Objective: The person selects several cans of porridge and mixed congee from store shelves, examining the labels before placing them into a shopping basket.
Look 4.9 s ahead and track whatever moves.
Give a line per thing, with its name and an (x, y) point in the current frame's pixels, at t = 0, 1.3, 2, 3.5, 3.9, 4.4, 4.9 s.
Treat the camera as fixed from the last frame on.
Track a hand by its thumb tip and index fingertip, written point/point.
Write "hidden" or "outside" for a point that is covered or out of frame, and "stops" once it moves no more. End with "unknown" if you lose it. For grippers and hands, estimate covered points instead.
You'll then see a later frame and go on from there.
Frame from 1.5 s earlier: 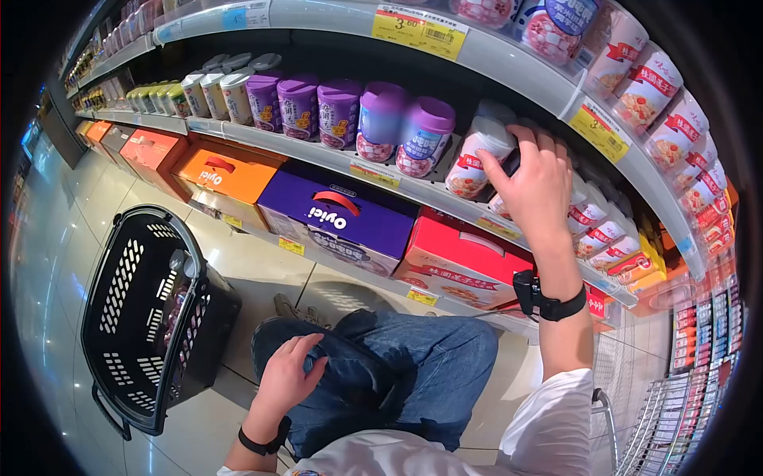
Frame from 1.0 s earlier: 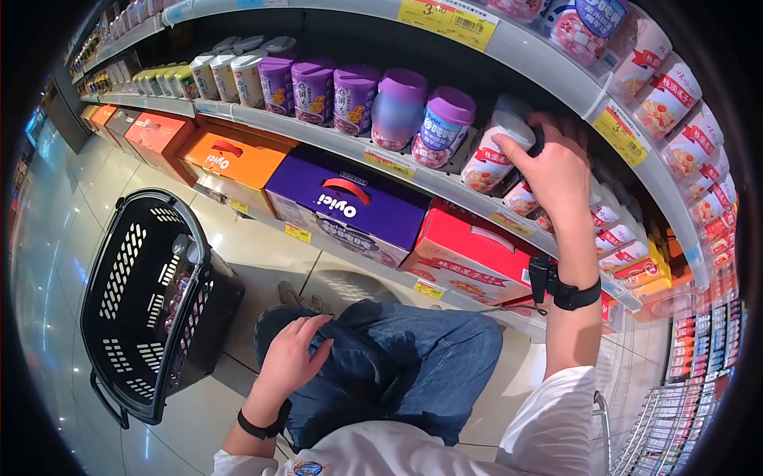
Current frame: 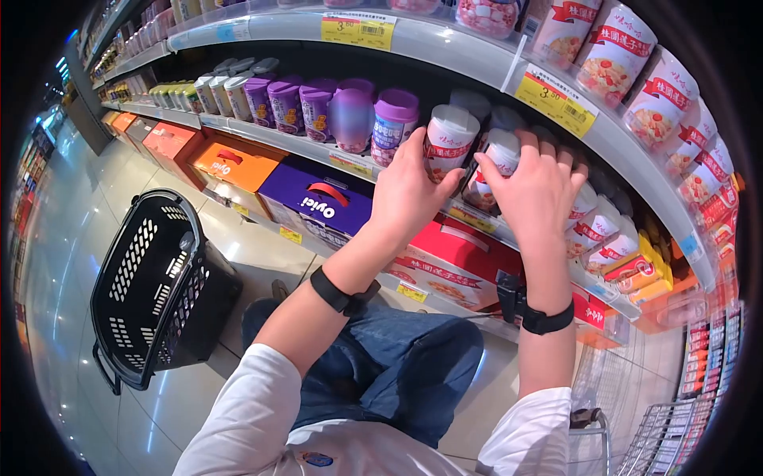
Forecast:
white congee can with red banner: (449, 143) (147, 324) (168, 333) (115, 259) (189, 259) (194, 262) (207, 268)
white congee can with red banner: (492, 169) (246, 275) (314, 298) (328, 305) (361, 319) (340, 317) (354, 329)
left hand: (456, 174)/(421, 130) (140, 326)/(154, 313) (157, 335)/(179, 322) (116, 248)/(118, 255) (194, 257)/(182, 249) (198, 260)/(184, 263) (207, 265)/(192, 259)
right hand: (486, 157)/(524, 135) (230, 301)/(231, 262) (293, 315)/(306, 286) (322, 309)/(339, 273) (349, 327)/(372, 295) (321, 328)/(342, 298) (333, 339)/(356, 308)

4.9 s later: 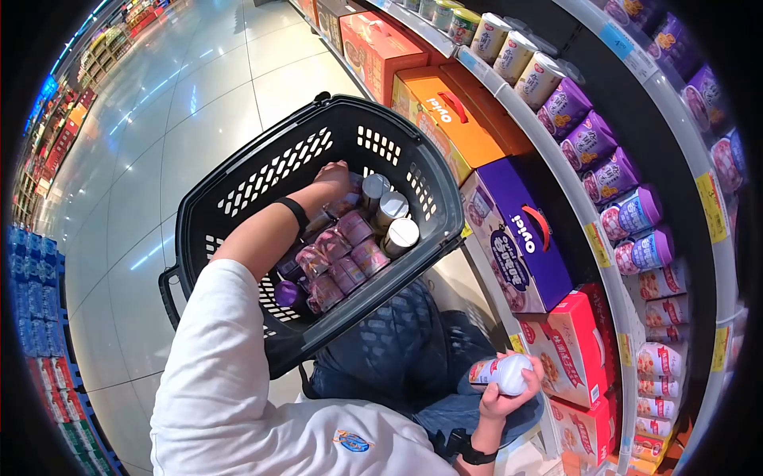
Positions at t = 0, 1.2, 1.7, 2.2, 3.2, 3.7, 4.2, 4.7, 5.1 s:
white congee can with red banner: (501, 375) (426, 286) (315, 199) (306, 211) (309, 227) (312, 226) hidden hidden hidden
white congee can with red banner: hidden hidden hidden hidden hidden hidden (671, 378) (668, 365) (677, 357)
left hand: (355, 190)/(339, 171) (412, 322)/(413, 253) (315, 222)/(299, 194) (319, 233)/(294, 208) (318, 220)/(302, 227) (307, 223)/(300, 224) (399, 287)/(392, 280) (432, 442)/(439, 427) (453, 445)/(457, 434)
right hand: (492, 381)/(526, 368) (479, 372)/(513, 311) (552, 386)/(558, 374) (545, 395)/(546, 387) (547, 413)/(546, 407) (584, 419)/(586, 412) (666, 402)/(685, 395) (666, 362)/(688, 361) (664, 361)/(689, 358)

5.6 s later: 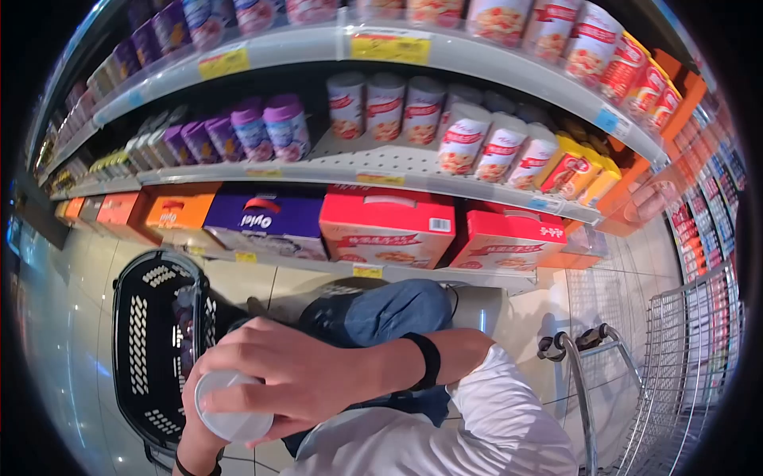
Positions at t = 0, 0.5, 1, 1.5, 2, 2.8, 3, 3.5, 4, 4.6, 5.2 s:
white congee can with red banner: (234, 405) (138, 375) (158, 366) (168, 336) (170, 331) hidden hidden hidden hidden hidden (169, 341)
white congee can with red banner: (463, 139) (463, 139) (463, 139) (463, 139) (463, 139) (464, 141) (465, 140) (460, 136) (286, 305) (151, 364) (178, 387)
left hand: (266, 406)/(236, 357) (153, 394)/(124, 363) (167, 373)/(159, 370) (178, 346)/(163, 341) (182, 337)/(165, 337) (209, 406)/(204, 388) (209, 414)/(204, 394) (221, 421)/(217, 405) (231, 419)/(191, 360) (147, 374)/(133, 357) (179, 371)/(177, 377)
right hand: (260, 440)/(212, 405) (193, 399)/(158, 369) (206, 381)/(186, 365) (222, 377)/(200, 364) (255, 355)/(236, 344) (463, 142)/(488, 108) (457, 134)/(483, 106) (440, 132)/(466, 98) (252, 362)/(219, 309) (209, 360)/(196, 320) (294, 275)/(290, 271)

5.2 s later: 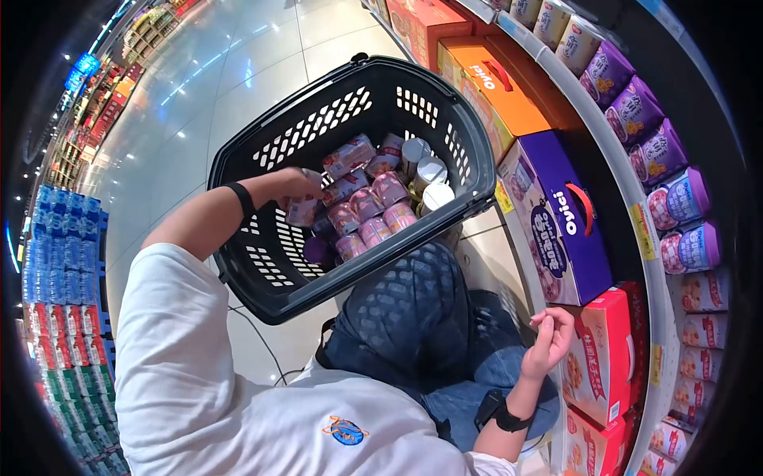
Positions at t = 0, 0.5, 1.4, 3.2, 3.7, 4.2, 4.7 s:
black plastic shopping basket: (354, 188) (354, 188) (354, 188) (354, 188) (354, 188) (354, 188) (331, 192)
white congee can with red banner: (303, 198) (309, 212) hidden hidden hidden hidden (310, 213)
left hand: (326, 196)/(315, 192) (320, 214)/(316, 208) (301, 247)/(312, 228) unknown
right hand: (548, 320)/(549, 311) (537, 305)/(534, 300) (603, 385)/(608, 376) unknown

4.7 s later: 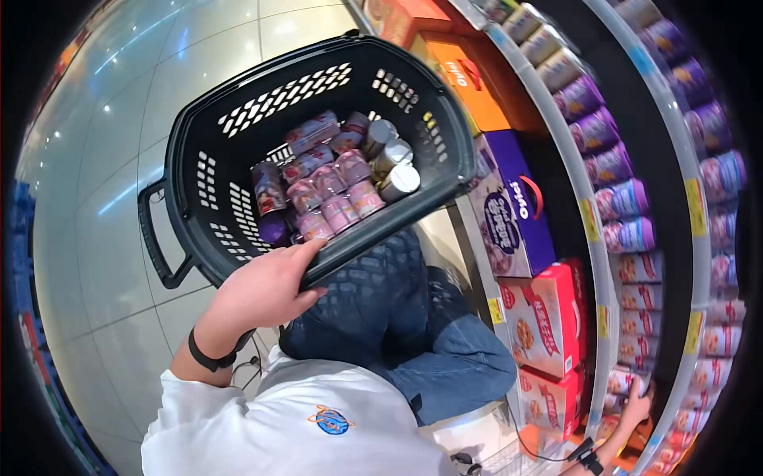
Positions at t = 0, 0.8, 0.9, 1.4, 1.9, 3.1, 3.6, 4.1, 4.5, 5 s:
black plastic shopping basket: (320, 164) (274, 170) (271, 170) (273, 170) (275, 171) (334, 162) (324, 156) (322, 167) stops
white congee can with red banner: (627, 384) (507, 212) (403, 181) (285, 244) (288, 248) hidden hidden (277, 239) stops
white congee can with red banner: (619, 401) (619, 401) (619, 401) (619, 401) (619, 401) (619, 401) (620, 399) (628, 390) (572, 276) (337, 301)
left hand: (321, 290)/(318, 243) (314, 294)/(310, 254) (313, 293)/(307, 259) (310, 295)/(303, 260) (309, 296)/(304, 259) (317, 288)/(331, 241) (313, 285)/(321, 245) (320, 290)/(321, 245) (319, 287)/(318, 240) (312, 338)/(339, 244)
right hand: (638, 381)/(651, 381) (491, 240)/(548, 167) (376, 204)/(402, 115) (288, 240)/(253, 219) (291, 244)/(263, 228) (649, 411)/(656, 403) (630, 396)/(642, 406) (630, 385)/(650, 381) (553, 323)/(626, 281) (335, 350)/(362, 288)

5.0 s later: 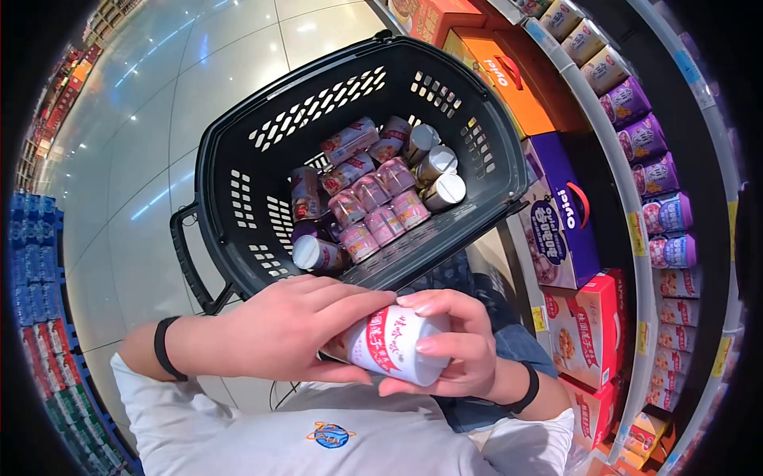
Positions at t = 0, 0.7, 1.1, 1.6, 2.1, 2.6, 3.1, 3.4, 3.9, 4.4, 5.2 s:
white congee can with red banner: (387, 340) (334, 180) (323, 202) (336, 230) (336, 228) (317, 210) (322, 216) (323, 215) hidden hidden hidden
left hand: (362, 377)/(390, 289) (352, 177)/(326, 162) (346, 196)/(318, 208) (347, 216)/(305, 204) (336, 251)/(324, 195) (318, 235)/(327, 171) (320, 235)/(308, 202) (309, 220)/(303, 194) (362, 247)/(371, 218) (386, 372)/(424, 323) (503, 359)/(515, 338)
right hand: (385, 391)/(417, 342) (556, 285)/(557, 278) (542, 279)/(541, 274) (541, 280)/(540, 275) (536, 283)/(536, 279) (532, 284)/(531, 278) (530, 284)/(529, 280) (571, 294)/(571, 285) (640, 344)/(643, 336) (656, 351)/(664, 346) (698, 369)/(709, 364)

